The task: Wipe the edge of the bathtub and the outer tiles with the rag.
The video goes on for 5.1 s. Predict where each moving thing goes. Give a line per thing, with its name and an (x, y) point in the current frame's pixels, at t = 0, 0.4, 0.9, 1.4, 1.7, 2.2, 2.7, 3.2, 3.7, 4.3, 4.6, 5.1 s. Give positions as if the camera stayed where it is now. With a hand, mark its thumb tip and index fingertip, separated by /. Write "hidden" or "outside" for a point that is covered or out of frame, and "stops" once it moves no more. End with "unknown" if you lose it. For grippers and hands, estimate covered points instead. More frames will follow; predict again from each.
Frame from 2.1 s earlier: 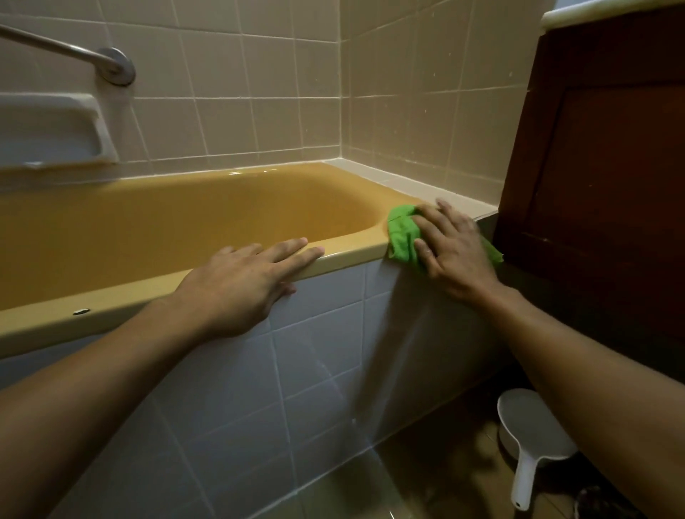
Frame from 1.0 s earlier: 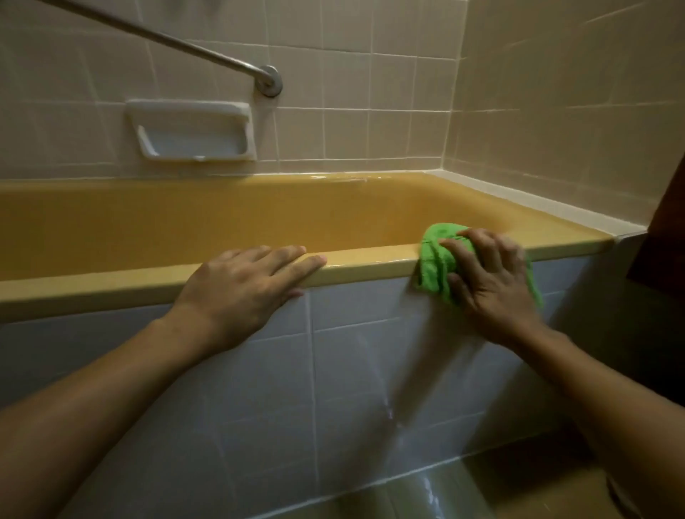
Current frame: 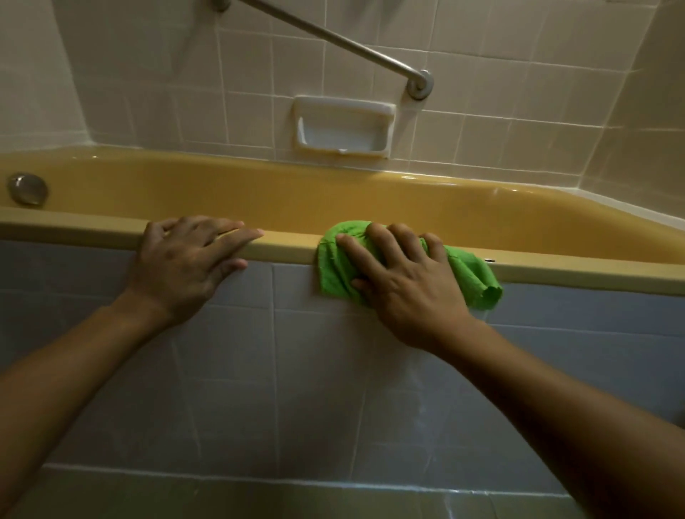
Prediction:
green rag: (391, 262) (452, 268) (285, 259) (247, 254) (255, 253) (110, 238) (75, 229) (62, 228) outside outside outside outside
left hand: (242, 255)/(251, 225) (161, 253)/(172, 220) (85, 248)/(97, 215) (49, 249)/(54, 212) (19, 241)/(42, 204) outside outside outside outside outside outside outside
right hand: (360, 276)/(351, 232) (443, 293)/(443, 249) (249, 271)/(242, 222) (226, 272)/(204, 227) (240, 271)/(225, 224) (79, 256)/(59, 209) (49, 252)/(33, 208) (41, 253)/(26, 207) outside outside outside outside

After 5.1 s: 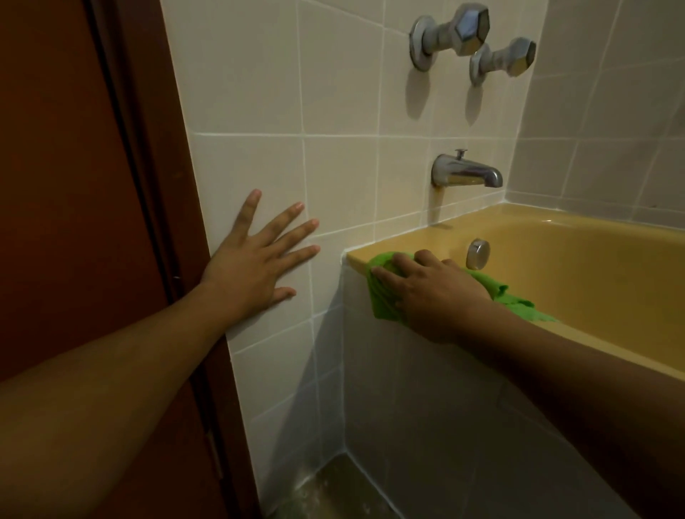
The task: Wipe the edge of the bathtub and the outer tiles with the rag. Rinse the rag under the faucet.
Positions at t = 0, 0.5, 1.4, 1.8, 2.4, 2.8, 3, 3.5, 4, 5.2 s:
green rag: (439, 286) (405, 269) (600, 357) (542, 323) outside outside outside outside (598, 88) (622, 78)
left hand: (302, 289)/(323, 237) (303, 289)/(324, 238) (398, 303)/(412, 258) (398, 289)/(407, 266) (494, 245)/(551, 200) outside outside outside (576, 85)/(571, 90) (594, 68)/(599, 65)
right hand: (396, 305)/(372, 258) (357, 277)/(344, 247) (544, 355)/(520, 292) (477, 325)/(462, 285) outside outside outside outside (598, 84)/(593, 83) (622, 87)/(627, 88)

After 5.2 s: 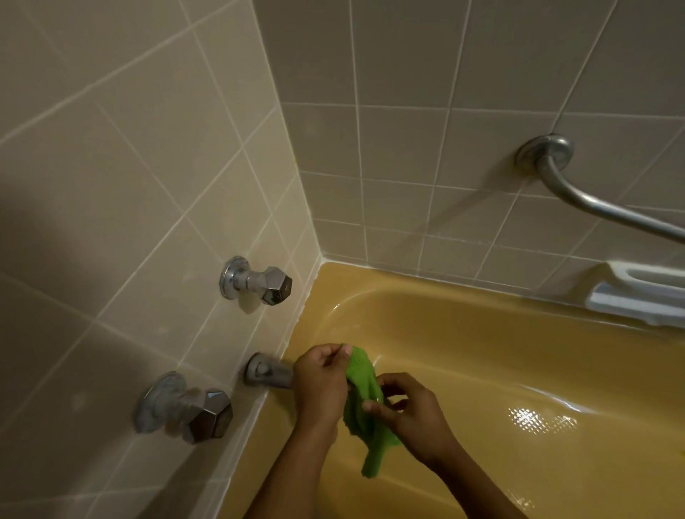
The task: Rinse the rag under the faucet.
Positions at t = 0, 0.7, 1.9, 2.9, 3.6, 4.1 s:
green rag: (366, 407) (373, 394) (349, 421) (310, 444) (302, 442) (311, 438)
left hand: (346, 347)/(349, 348) (367, 410)/(371, 402) (339, 418)/(340, 390) (305, 424)/(308, 429) (290, 427)/(295, 426) (296, 427)/(301, 422)
right hand: (369, 404)/(373, 392) (370, 356)/(367, 363) (355, 400)/(352, 411) (292, 289)/(294, 293) (271, 307)/(261, 277) (262, 277)/(267, 282)

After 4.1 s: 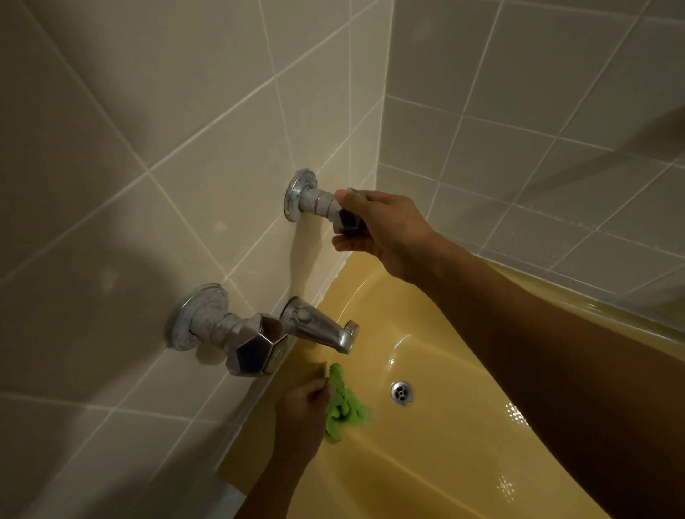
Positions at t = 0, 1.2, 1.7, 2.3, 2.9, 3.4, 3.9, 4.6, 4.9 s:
green rag: (344, 402) (349, 403) (353, 399) (362, 388) (363, 391) (371, 387) (359, 391) (356, 377) (377, 375)
left hand: (329, 387)/(334, 382) (336, 393)/(344, 391) (344, 377)/(346, 372) (353, 364)/(357, 365) (348, 357)/(350, 361) (364, 358)/(366, 362) (339, 365)/(348, 356) (316, 359)/(324, 350) (333, 360)/(339, 355)
right hand: (341, 196)/(340, 207) (342, 224)/(348, 185) (365, 376)/(355, 355) (378, 354)/(373, 358) (356, 356)/(355, 366) (378, 368)/(380, 372) (354, 381)/(353, 379) (379, 374)/(383, 367) (425, 362)/(426, 362)

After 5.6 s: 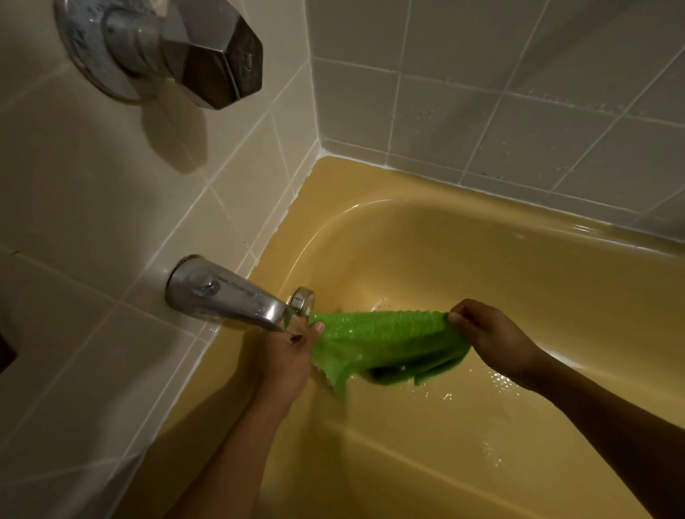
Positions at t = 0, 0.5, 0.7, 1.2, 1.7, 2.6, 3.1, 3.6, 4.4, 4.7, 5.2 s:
green rag: (387, 345) (391, 359) (390, 360) (368, 359) (336, 370) (301, 366) (276, 377) (270, 375) (287, 370) (331, 355) (424, 344)
left hand: (320, 325)/(321, 325) (337, 327)/(337, 329) (341, 338)/(334, 325) (331, 361)/(330, 334) (310, 345)/(315, 346) (261, 345)/(269, 344) (218, 351)/(222, 356) (213, 355)/(219, 352) (231, 334)/(238, 337) (294, 332)/(294, 339) (360, 338)/(338, 343)
right hand: (449, 315)/(447, 327) (438, 327)/(434, 323) (435, 341)/(434, 337) (381, 340)/(377, 344) (329, 333)/(319, 338) (318, 330)/(321, 330) (300, 340)/(310, 342) (323, 327)/(324, 338) (319, 349)/(312, 340) (367, 321)/(374, 328) (472, 313)/(456, 319)

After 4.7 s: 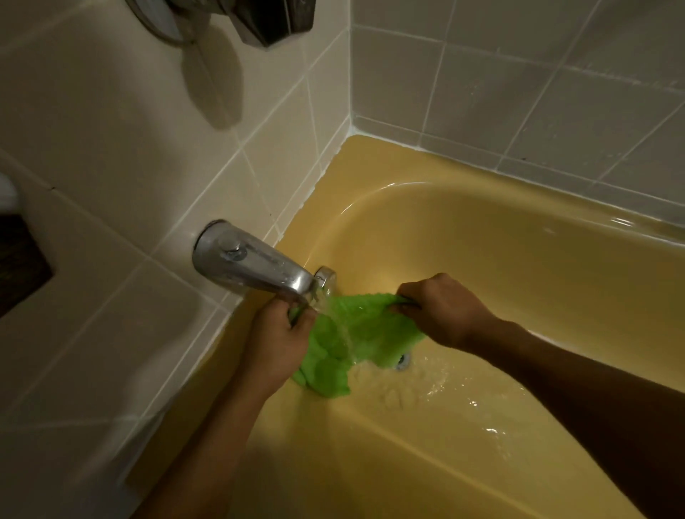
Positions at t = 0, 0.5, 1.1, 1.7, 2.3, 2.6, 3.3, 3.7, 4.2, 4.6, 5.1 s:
green rag: (353, 335) (451, 330) (473, 326) (410, 337) (329, 358) (329, 351) (321, 351) (354, 355) (366, 350) (358, 344) (372, 341)
left hand: (317, 308)/(317, 314) (383, 321)/(360, 324) (358, 316)/(362, 307) (340, 301)/(339, 312) (311, 320)/(315, 319) (311, 312)/(308, 306) (292, 308)/(301, 314) (353, 310)/(356, 306) (351, 322)/(361, 300) (343, 332)/(355, 307) (347, 318)/(354, 303)
right hand: (392, 302)/(399, 311) (507, 302)/(489, 305) (535, 294)/(528, 300) (465, 298)/(472, 325) (335, 321)/(321, 319) (341, 318)/(337, 316) (323, 314)/(332, 326) (363, 336)/(346, 335) (373, 338)/(356, 322) (396, 314)/(386, 309) (403, 333)/(404, 329)

